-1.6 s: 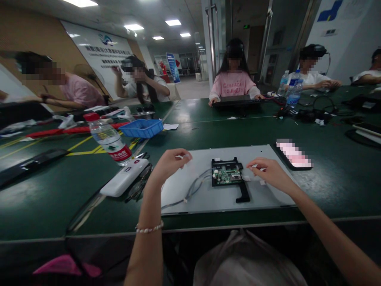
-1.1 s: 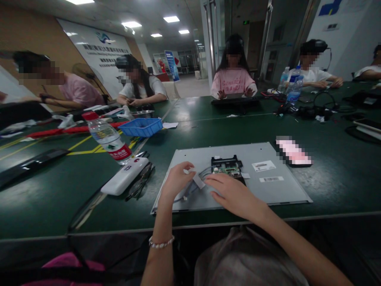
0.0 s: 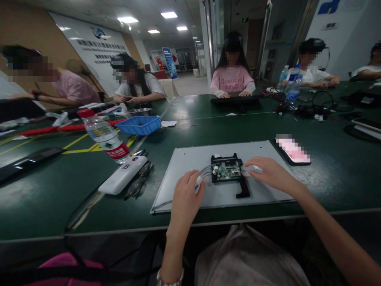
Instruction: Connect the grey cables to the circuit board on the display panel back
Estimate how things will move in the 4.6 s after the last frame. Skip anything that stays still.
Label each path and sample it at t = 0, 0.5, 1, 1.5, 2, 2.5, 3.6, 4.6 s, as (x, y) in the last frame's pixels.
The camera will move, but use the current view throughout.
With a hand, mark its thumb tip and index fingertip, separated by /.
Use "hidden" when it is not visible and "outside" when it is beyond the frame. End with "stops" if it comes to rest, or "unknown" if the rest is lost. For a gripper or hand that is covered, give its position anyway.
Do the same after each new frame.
long white tape strip: (199, 182) (191, 170) (188, 171) stops
small white tape piece: (245, 173) (251, 175) (256, 176) (262, 178) stops
small white tape piece: (217, 156) (217, 156) (217, 156) (217, 156) (228, 153) (239, 150) hidden (217, 156)
left hand: (204, 181)/(204, 175) (191, 176)/(194, 175) (190, 173)/(191, 174) (227, 181)/(228, 169) stops
right hand: (250, 172)/(244, 170) (253, 170)/(247, 170) (264, 163)/(257, 161) (227, 157)/(223, 153) (216, 157)/(215, 159) (239, 149)/(236, 150) (222, 153)/(222, 153) (258, 159)/(255, 156)

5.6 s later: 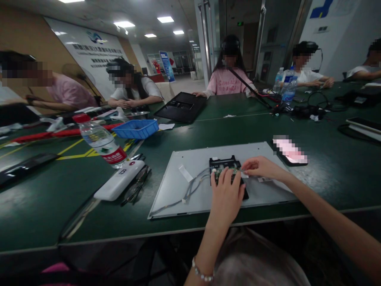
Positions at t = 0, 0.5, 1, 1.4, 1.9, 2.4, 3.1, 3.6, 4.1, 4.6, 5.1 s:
long white tape strip: (185, 173) (185, 173) (185, 173) (185, 173) (183, 173) (192, 182) (192, 184) (192, 183) (193, 184) (193, 188) (194, 188)
grey cables: (192, 184) (192, 184) (192, 184) (192, 184) (192, 184) (198, 178) stops
left hand: (242, 185)/(242, 174) (249, 187)/(247, 178) (249, 187)/(247, 177) (197, 177)/(196, 169) (187, 178)/(189, 177) (197, 187)/(198, 183) (191, 189)/(194, 179) (191, 191)/(195, 181) (191, 191)/(194, 183) (194, 190)/(192, 182) (198, 191)/(196, 182)
right hand: (245, 174)/(241, 171) (244, 173)/(242, 173) (246, 173)/(242, 173) (248, 170)/(244, 171) (249, 169)/(243, 170) (211, 193)/(200, 187) (201, 192)/(199, 195) (201, 193)/(198, 193) (200, 195)/(197, 196) (196, 220)/(195, 203) (248, 182)/(243, 176)

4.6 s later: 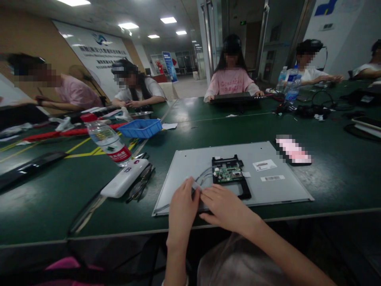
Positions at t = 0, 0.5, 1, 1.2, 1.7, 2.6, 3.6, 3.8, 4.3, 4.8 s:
long white tape strip: (196, 186) (197, 186) (190, 178) (188, 175) (187, 169) (188, 172) stops
small white tape piece: (246, 174) (247, 174) (258, 177) (263, 178) stops
small white tape piece: (217, 158) (217, 158) (217, 158) (217, 158) (217, 158) (217, 158) (230, 152) (233, 151) (247, 157) (235, 152)
left hand: (197, 188)/(195, 180) (201, 189)/(199, 180) (191, 178)/(195, 175) (190, 177)/(193, 176) (188, 179)/(191, 177) (232, 183)/(232, 170) (233, 185)/(233, 172) (234, 186)/(233, 172) unknown
right hand: (200, 218)/(199, 201) (251, 180)/(246, 175) (257, 169)/(252, 168) (265, 167)/(259, 167) (266, 168)/(259, 165) (262, 166)/(257, 160) (220, 156)/(218, 159) (233, 151)/(232, 154) (248, 161)/(245, 157) (236, 152)/(234, 152)

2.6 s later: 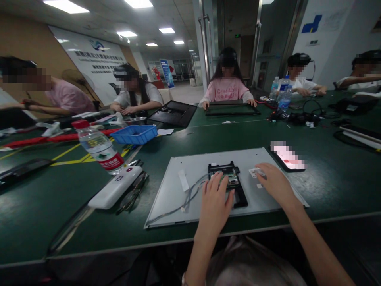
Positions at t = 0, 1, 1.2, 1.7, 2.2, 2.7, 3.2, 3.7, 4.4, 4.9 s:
small white tape piece: (214, 164) (227, 159) (230, 158) (244, 164) (231, 159) (215, 165) stops
right hand: (259, 174)/(254, 167) (217, 164)/(215, 166) (230, 158)/(229, 161) (245, 168)/(242, 164) (233, 159)/(231, 159) (216, 164)/(216, 166) (217, 164)/(217, 166) (216, 166)/(217, 168) (236, 158)/(229, 157) (262, 172)/(257, 170)

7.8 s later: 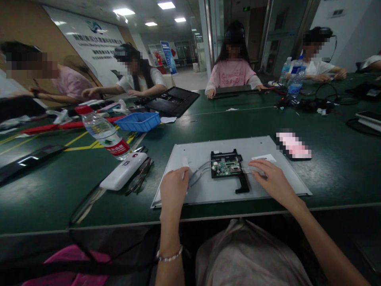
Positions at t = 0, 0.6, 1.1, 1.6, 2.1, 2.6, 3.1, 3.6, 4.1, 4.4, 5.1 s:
long white tape strip: (186, 165) (192, 177) (192, 178) (194, 178) (194, 181) (197, 180) (200, 183) (187, 165) stops
small white tape piece: (246, 170) (246, 170) (246, 170) (246, 170) (246, 170) (246, 170) (245, 170) (253, 172) (262, 173) stops
small white tape piece: (216, 152) (216, 152) (216, 152) (216, 152) (216, 152) (216, 152) (216, 152) (216, 152) (216, 152) (216, 152) (228, 144)
left hand: (188, 172)/(190, 171) (199, 187)/(198, 177) (190, 183)/(192, 174) (195, 183)/(198, 177) (197, 181)/(196, 173) (199, 181)/(197, 174) (204, 185)/(202, 173) (191, 172)/(194, 171) (193, 171)/(194, 167) (229, 176)/(226, 163) (230, 179)/(228, 165)
right hand: (254, 173)/(247, 166) (216, 186)/(204, 182) (201, 189)/(200, 192) (200, 198)/(196, 193) (198, 230)/(197, 194) (231, 195)/(224, 180) (248, 173)/(242, 168) (257, 167)/(252, 166) (266, 161)/(260, 157) (236, 155)/(231, 153) (228, 143)/(226, 145)

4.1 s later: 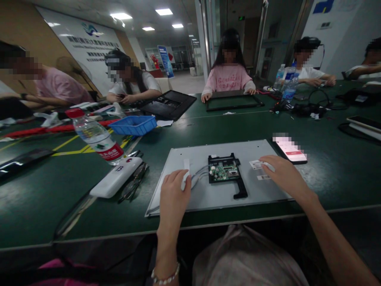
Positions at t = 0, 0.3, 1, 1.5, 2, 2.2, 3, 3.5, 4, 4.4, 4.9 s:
small white tape piece: (214, 156) (214, 156) (225, 149) (247, 153) (246, 149) (233, 150) (214, 157) stops
left hand: (191, 177)/(191, 172) (227, 181)/(225, 167) (228, 184)/(226, 170) (228, 185)/(226, 170) unknown
right hand: (264, 165)/(258, 161) (235, 160)/(229, 157) (226, 148)/(224, 149) (250, 157)/(245, 153) (247, 150)/(245, 152) (234, 150)/(231, 150) (216, 156)/(215, 158) (219, 156)/(216, 155) (259, 166)/(254, 162) (262, 166)/(259, 167) (262, 167)/(261, 170)

